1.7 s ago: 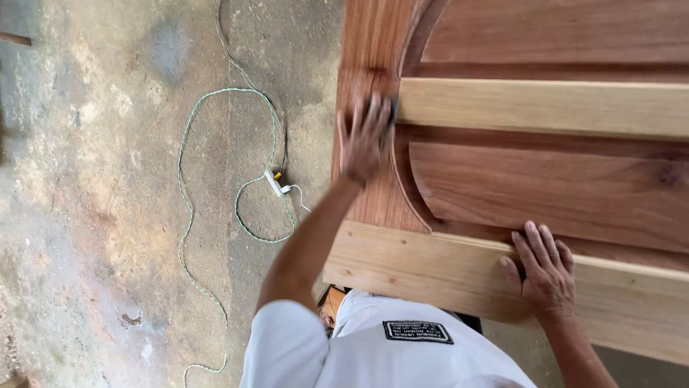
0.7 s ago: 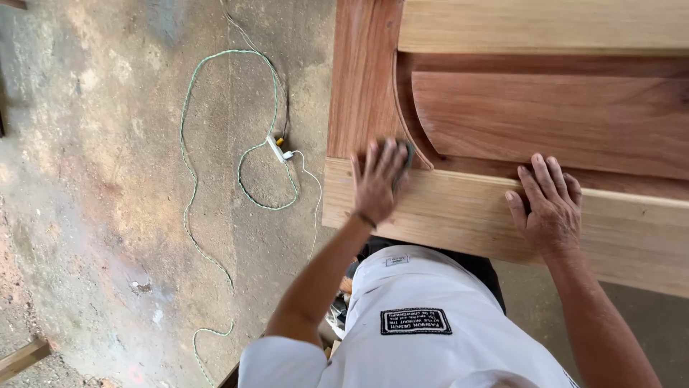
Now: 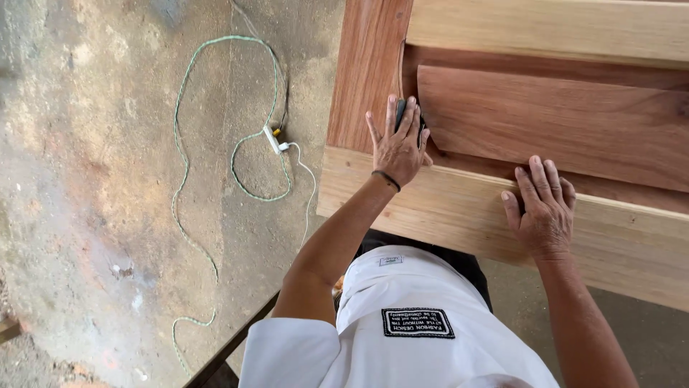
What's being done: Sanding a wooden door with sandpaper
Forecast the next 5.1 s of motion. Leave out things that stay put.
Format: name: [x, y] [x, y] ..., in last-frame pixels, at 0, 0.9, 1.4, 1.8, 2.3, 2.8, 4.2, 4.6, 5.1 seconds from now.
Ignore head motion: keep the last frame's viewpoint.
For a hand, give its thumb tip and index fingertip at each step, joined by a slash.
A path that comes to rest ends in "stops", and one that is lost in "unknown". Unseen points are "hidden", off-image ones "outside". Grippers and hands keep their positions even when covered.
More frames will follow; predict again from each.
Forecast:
dark folded sandpaper: [407, 114] [402, 90] [409, 100] [409, 102] [423, 134] [430, 144] [433, 133] [436, 147] [428, 133]
left hand: [427, 130]/[418, 104] [419, 100]/[416, 76] [425, 104]/[413, 84] [430, 109]/[414, 91] [440, 132]/[422, 115] [445, 143]/[428, 125] [444, 142]/[438, 145] [433, 141]/[427, 147] [427, 143]/[423, 133]
right hand: [506, 191]/[520, 168] [505, 191]/[517, 168] [567, 193]/[572, 168] [644, 143]/[655, 115] [644, 143]/[658, 113] stops

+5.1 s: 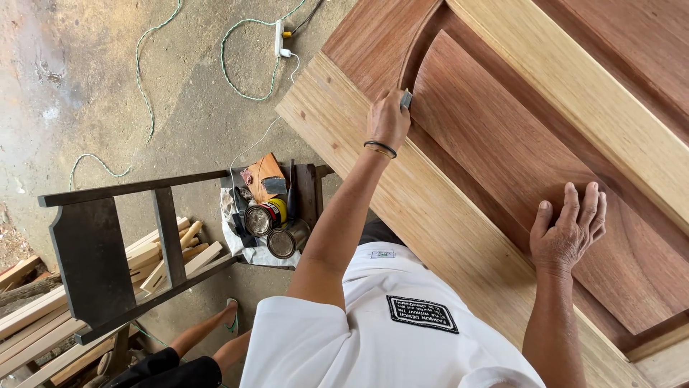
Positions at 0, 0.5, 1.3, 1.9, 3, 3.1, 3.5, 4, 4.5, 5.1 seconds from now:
dark folded sandpaper: [406, 100] [409, 96] [415, 77] hidden [416, 119] [424, 128] [434, 137] [419, 126] [435, 137] [508, 232]
left hand: [400, 108]/[403, 97] [406, 100]/[406, 99] [411, 85]/[412, 84] [418, 63]/[421, 65] [416, 125]/[416, 123] [419, 132]/[420, 129] [431, 143]/[432, 144] [414, 129]/[414, 130] [426, 148]/[433, 146] [508, 220]/[499, 218]
right hand: [547, 201]/[569, 186] [549, 202]/[571, 187] [549, 202]/[571, 188] [547, 201]/[569, 186] [553, 208]/[574, 191] [553, 210]/[574, 193] [551, 218]/[575, 198] [552, 219]/[577, 199] [557, 218]/[576, 198] [505, 262]/[513, 235]

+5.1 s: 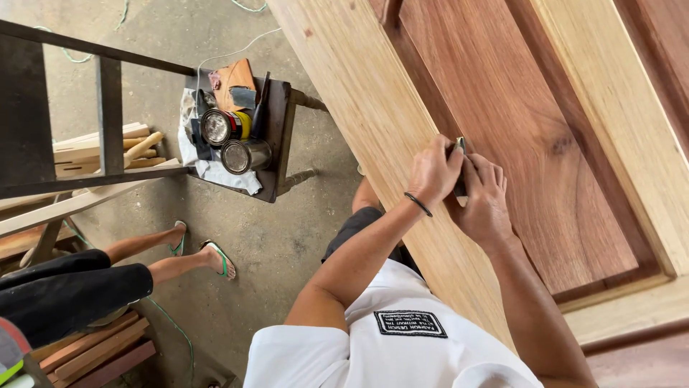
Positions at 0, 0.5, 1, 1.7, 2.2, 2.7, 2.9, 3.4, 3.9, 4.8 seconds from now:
dark folded sandpaper: [459, 162] [464, 161] [428, 105] [430, 105] [485, 188] [520, 250] [458, 147] [480, 198] [413, 69] [491, 56]
left hand: [463, 150]/[455, 150] [375, 94]/[361, 84] [375, 96]/[354, 78] [375, 92]/[351, 77] [375, 89]/[355, 75] [377, 90]/[363, 75] [376, 92]/[361, 76] [373, 92]/[356, 74] [375, 72]/[354, 43] outside
right hand: [447, 190]/[462, 160] [473, 170]/[468, 163] [441, 107]/[429, 99] [435, 100]/[438, 107] [493, 192]/[484, 181] [524, 250]/[508, 240] [470, 163]/[456, 156] [489, 202]/[476, 192] [423, 82]/[417, 70] [541, 31]/[535, 27]

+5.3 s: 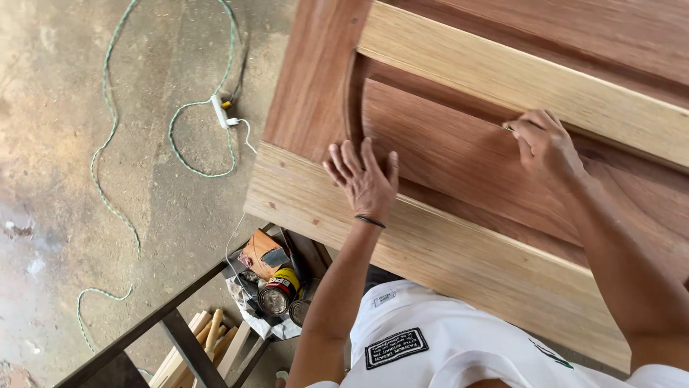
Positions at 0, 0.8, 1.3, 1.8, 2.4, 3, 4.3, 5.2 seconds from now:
dark folded sandpaper: [509, 128] [589, 160] [618, 166] [649, 173] outside outside outside [533, 161]
left hand: [392, 153]/[366, 139] [397, 154]/[372, 136] [449, 124]/[429, 96] [557, 147]/[529, 113] [635, 206]/[638, 164] [639, 236]/[660, 191] [324, 84]/[307, 59] [326, 82]/[309, 59]
right hand: [508, 129]/[501, 122] [597, 160]/[585, 152] [628, 161]/[641, 168] [632, 165]/[622, 160] outside outside outside [536, 186]/[556, 161]

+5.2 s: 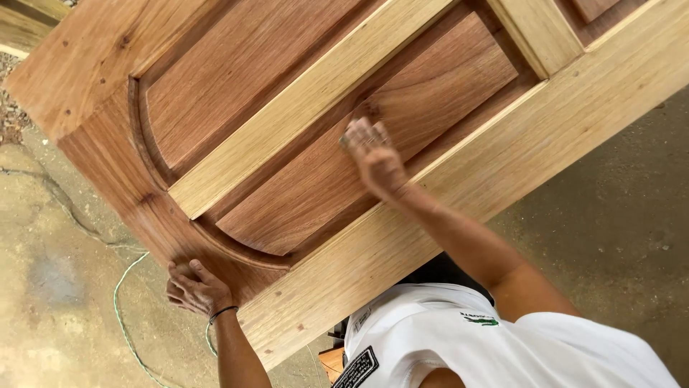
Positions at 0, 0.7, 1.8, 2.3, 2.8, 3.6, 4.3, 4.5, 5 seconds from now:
dark folded sandpaper: [349, 138] [338, 166] [491, 73] [450, 76] [225, 239] [270, 197] [317, 183] [256, 210] [257, 196]
left hand: [192, 262]/[170, 264] [188, 263]/[166, 265] [190, 261]/[167, 264] [190, 260]/[151, 262] [159, 264]/[164, 253] [208, 247]/[203, 221] [195, 257]/[201, 236] [183, 259]/[193, 246] [175, 236]/[176, 215]
right hand: [373, 144]/[357, 123] [364, 180]/[340, 159] [488, 100]/[486, 73] [444, 89]/[442, 85] [256, 251]/[226, 234] [284, 217]/[269, 198] [315, 212]/[310, 184] [266, 242]/[258, 208] [255, 226]/[252, 198]

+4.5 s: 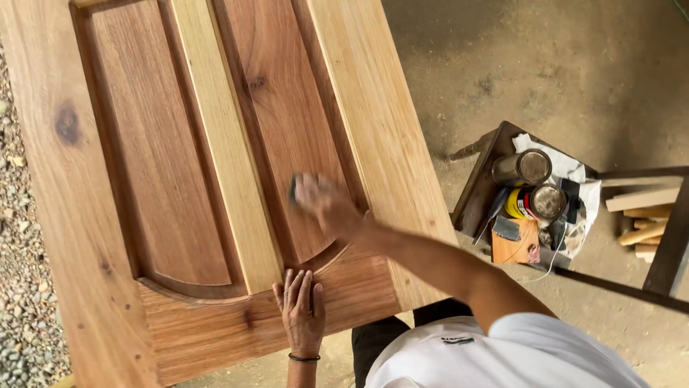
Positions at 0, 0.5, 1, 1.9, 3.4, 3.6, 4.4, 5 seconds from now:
dark folded sandpaper: [296, 190] [287, 192] [302, 125] [299, 189] [304, 188] [307, 200] [226, 208] [213, 280]
left hand: [317, 288]/[309, 274] [291, 284]/[273, 273] [284, 280]/[259, 273] [259, 303]/[237, 280] [207, 261]/[192, 250] [206, 262]/[189, 252] [182, 310]/[156, 288] [94, 323]/[56, 314]
right hand: [331, 197]/[295, 187] [314, 208]/[287, 197] [328, 150]/[304, 129] [313, 212]/[299, 187] [328, 202]/[297, 178] [327, 218]/[304, 193] [252, 221]/[223, 202] [229, 297]/[207, 277]

